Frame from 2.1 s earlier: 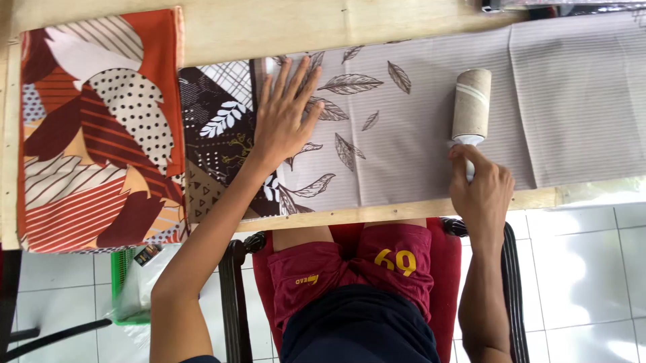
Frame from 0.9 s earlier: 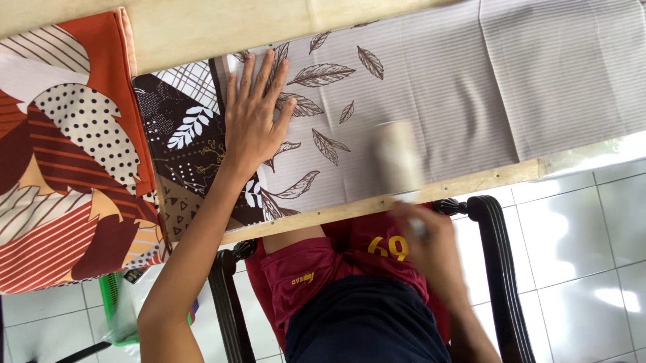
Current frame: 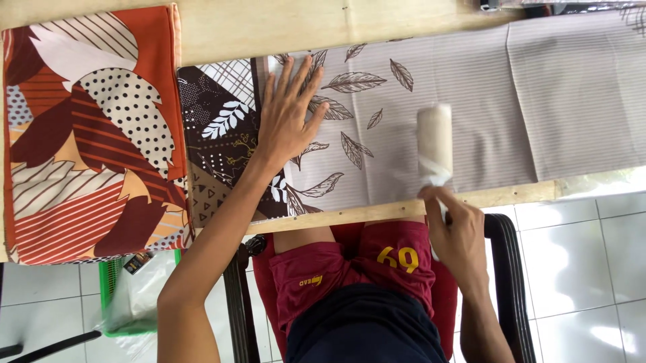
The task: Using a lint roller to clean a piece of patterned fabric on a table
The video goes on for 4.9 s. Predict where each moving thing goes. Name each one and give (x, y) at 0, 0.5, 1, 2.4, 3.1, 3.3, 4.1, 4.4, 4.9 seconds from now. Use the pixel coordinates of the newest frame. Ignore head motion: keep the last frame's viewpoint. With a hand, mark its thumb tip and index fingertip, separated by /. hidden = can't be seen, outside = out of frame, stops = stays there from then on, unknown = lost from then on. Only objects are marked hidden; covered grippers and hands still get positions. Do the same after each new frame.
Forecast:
white lint roller: (435, 154) (363, 77) (408, 58) (390, 79) (395, 99) (342, 148) (332, 186) (374, 170) (333, 187)
left hand: (328, 102)/(320, 66) (331, 105)/(307, 62) (330, 107)/(311, 66) (315, 105)/(310, 79) (312, 107)/(310, 82) (308, 104)/(308, 82) (304, 102)/(303, 78) (306, 102)/(302, 78) (311, 92)/(309, 79)
right hand: (430, 198)/(419, 201) (370, 122)/(360, 120) (406, 111)/(398, 111) (391, 124)/(381, 123) (392, 148)/(385, 144) (352, 191)/(342, 188) (350, 230)/(341, 226) (377, 219)/(371, 220) (342, 233)/(335, 234)

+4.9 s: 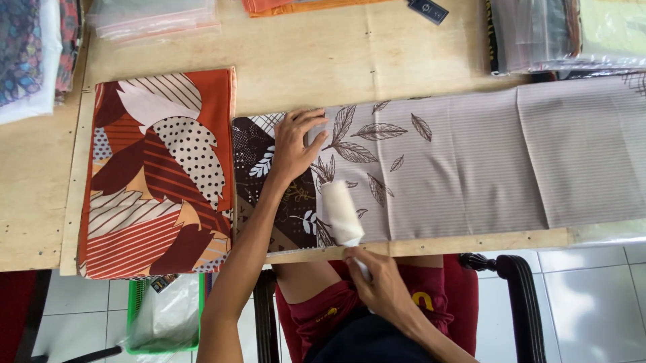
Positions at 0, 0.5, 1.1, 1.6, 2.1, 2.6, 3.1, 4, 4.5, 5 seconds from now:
white lint roller: (344, 219) (365, 218) (428, 211) (412, 216) (373, 225) (437, 208) (381, 226) (283, 234) (196, 229) (164, 232)
left hand: (328, 133)/(326, 121) (336, 134)/(333, 125) (331, 129)/(330, 123) (320, 128)/(322, 123) (317, 129)/(318, 132) (308, 150)/(303, 161) (307, 142)/(304, 153) (236, 296)/(237, 274) (211, 328)/(207, 303) (184, 334)/(176, 302)
right hand: (351, 263)/(344, 263) (370, 269)/(360, 268) (418, 257)/(411, 257) (409, 263)/(400, 257) (381, 268)/(374, 271) (432, 249)/(424, 258) (389, 271)/(380, 276) (306, 269)/(307, 245) (227, 229)/(223, 220) (194, 231)/(196, 224)

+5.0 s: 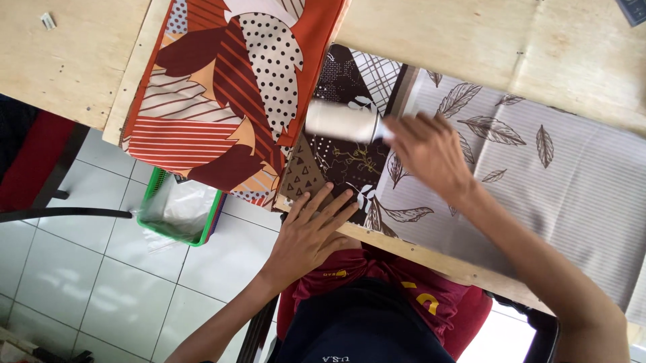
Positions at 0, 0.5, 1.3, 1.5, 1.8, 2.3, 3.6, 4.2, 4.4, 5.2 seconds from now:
white lint roller: (350, 124) (377, 31) (316, 7) (322, 2) (357, 2) (410, 4) (563, 54) (594, 68) (599, 71) (598, 81)
grey and brown leaf-patterned fabric: (505, 182) (505, 182) (505, 186) (504, 188) (510, 192) (527, 193) (576, 208) (586, 212) (589, 214) (581, 215)
left hand: (353, 240)/(361, 206) (337, 226)/(330, 188) (307, 191)/(286, 189) (307, 191)/(291, 183) (309, 189)/(297, 160) (329, 204)/(325, 183) (497, 249)/(517, 254) (520, 259)/(540, 264) (521, 262)/(551, 270) (521, 257)/(530, 268)
right hand: (388, 137)/(388, 130) (393, 64)/(404, 55) (342, 49)/(347, 46) (349, 46)/(354, 41) (371, 44)/(369, 40) (409, 56)/(403, 45) (567, 111)/(572, 112) (599, 125)/(598, 123) (607, 131)/(608, 128) (599, 138)/(599, 133)

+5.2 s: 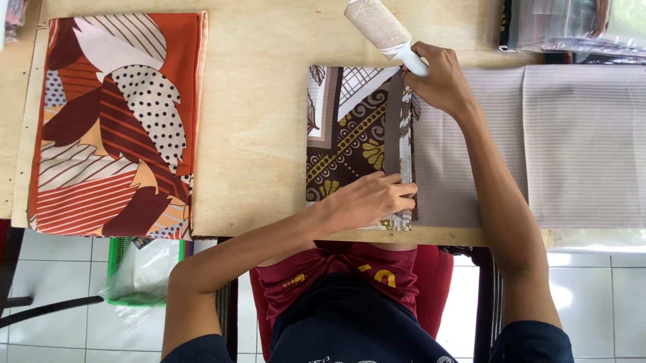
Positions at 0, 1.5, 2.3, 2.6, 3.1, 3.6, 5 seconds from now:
white lint roller: (384, 31) (405, 10) (407, 11) (416, 15) (424, 31) (414, 44) (415, 30)
grey and brown leaf-patterned fabric: (464, 148) (484, 142) (478, 142) (472, 143) (462, 151) (455, 149) (472, 149)
left hand: (392, 199)/(400, 206) (425, 195)/(437, 200) (369, 231)/(387, 190) (349, 215)/(350, 189) (352, 230)/(347, 193) (345, 222)/(337, 198) (324, 221)/(357, 212)
right hand: (409, 77)/(408, 72) (430, 61)/(428, 54) (434, 62)/(434, 58) (435, 61)/(431, 57) (430, 59)/(431, 58) (415, 59)/(422, 47) (437, 68)/(436, 62)

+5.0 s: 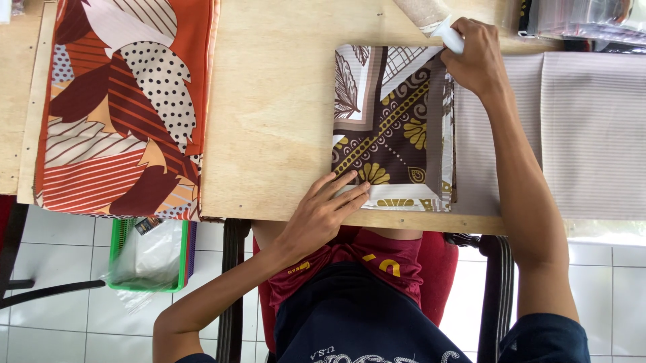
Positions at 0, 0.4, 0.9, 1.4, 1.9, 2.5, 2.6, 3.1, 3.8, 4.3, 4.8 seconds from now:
white lint roller: (429, 15) (428, 13) (432, 10) (374, 103) (366, 58) (384, 30) (375, 43) (434, 3) (433, 14) (429, 26) (426, 23)
grey and brown leaf-patterned fabric: (482, 135) (483, 136) (486, 134) (492, 132) (492, 132) (492, 132) (492, 132) (492, 132) (504, 131) stops
left hand: (334, 203)/(369, 194) (340, 201)/(371, 195) (346, 202)/(373, 196) (400, 221)/(422, 194) (405, 223)/(436, 199) (396, 230)/(420, 198) (397, 229)/(423, 199) (410, 209)/(433, 199) (436, 187)/(446, 196) (438, 203)/(449, 201) (435, 195)/(444, 196)
right hand: (450, 55)/(449, 48) (452, 55)/(451, 49) (454, 49)/(454, 41) (408, 115)/(403, 105) (395, 66)/(400, 59) (417, 55)/(416, 45) (407, 63)/(406, 49) (441, 40)/(461, 41) (452, 43)/(480, 51) (454, 50)/(454, 42) (450, 47)/(451, 45)

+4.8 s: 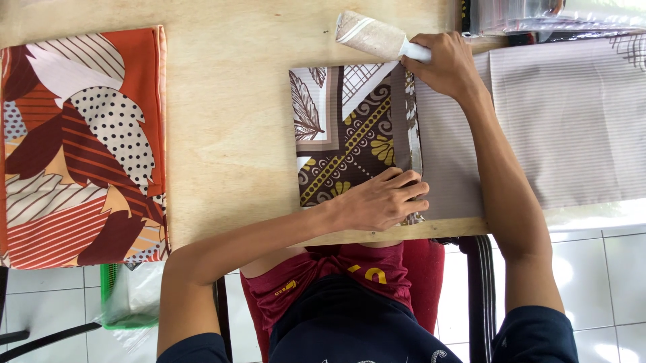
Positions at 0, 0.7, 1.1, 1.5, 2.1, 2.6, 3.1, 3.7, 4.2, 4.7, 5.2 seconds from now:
white lint roller: (380, 38) (375, 44) (376, 42) (340, 70) (313, 72) (320, 47) (326, 134) (400, 98) (388, 69) (397, 77) (386, 191)
left hand: (410, 206)/(418, 205) (378, 218)/(392, 174) (382, 220)/(397, 179) (366, 241)/(379, 196) (368, 268)/(376, 212) (333, 228)/(346, 205) (339, 96)/(349, 93) (336, 94)/(338, 83) (345, 106)/(343, 69) (347, 104)/(343, 67) (345, 126)/(356, 106)
right hand: (405, 59)/(407, 57) (401, 60)/(404, 50) (403, 60)/(405, 54) (379, 93)/(372, 80) (345, 76)/(345, 68) (357, 67)/(354, 56) (364, 135)/(357, 122) (427, 141)/(433, 136) (404, 107)/(398, 97) (418, 128)/(404, 122) (387, 258)/(372, 260)

